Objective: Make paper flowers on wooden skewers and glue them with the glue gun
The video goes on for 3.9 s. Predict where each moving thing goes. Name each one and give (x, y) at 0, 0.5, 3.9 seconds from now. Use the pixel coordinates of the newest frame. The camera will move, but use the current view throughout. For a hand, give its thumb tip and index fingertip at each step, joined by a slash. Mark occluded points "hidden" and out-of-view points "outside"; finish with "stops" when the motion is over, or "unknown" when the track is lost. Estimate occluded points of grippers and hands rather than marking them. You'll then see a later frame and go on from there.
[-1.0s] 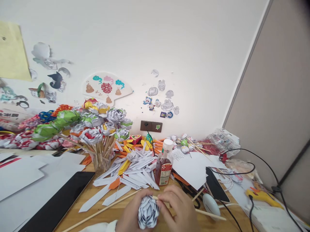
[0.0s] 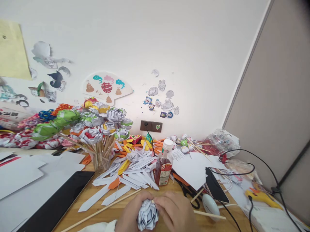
right hand: (159, 205)/(155, 203) (157, 204)/(155, 206) (163, 208)/(159, 193)

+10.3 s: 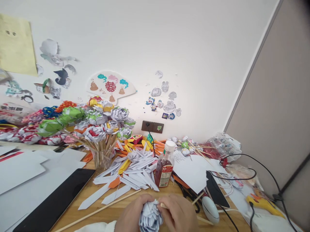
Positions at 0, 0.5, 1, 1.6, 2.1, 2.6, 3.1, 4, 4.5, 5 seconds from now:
white paper flower: hidden hidden (149, 212) (151, 205) (149, 213) (149, 214) (150, 217) stops
wooden skewer: (186, 214) (184, 215) (185, 212) (186, 214) (188, 210) (195, 206) (193, 210) (190, 215) stops
right hand: (162, 208)/(158, 204) (161, 209)/(157, 207) (163, 205)/(162, 194) (164, 202)/(160, 202) (165, 204)/(160, 199) (162, 206)/(158, 203) (161, 206)/(157, 205) (160, 207)/(157, 207) (160, 209)/(157, 208) (161, 206)/(157, 205)

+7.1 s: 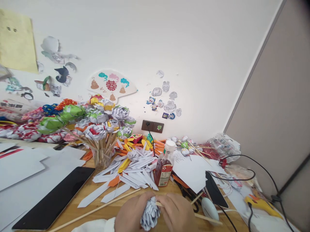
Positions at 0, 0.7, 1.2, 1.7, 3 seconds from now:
left hand: (146, 219)/(154, 200) (146, 219)/(155, 199) (146, 221)/(155, 202) (148, 224)/(157, 205) (146, 212)/(155, 195)

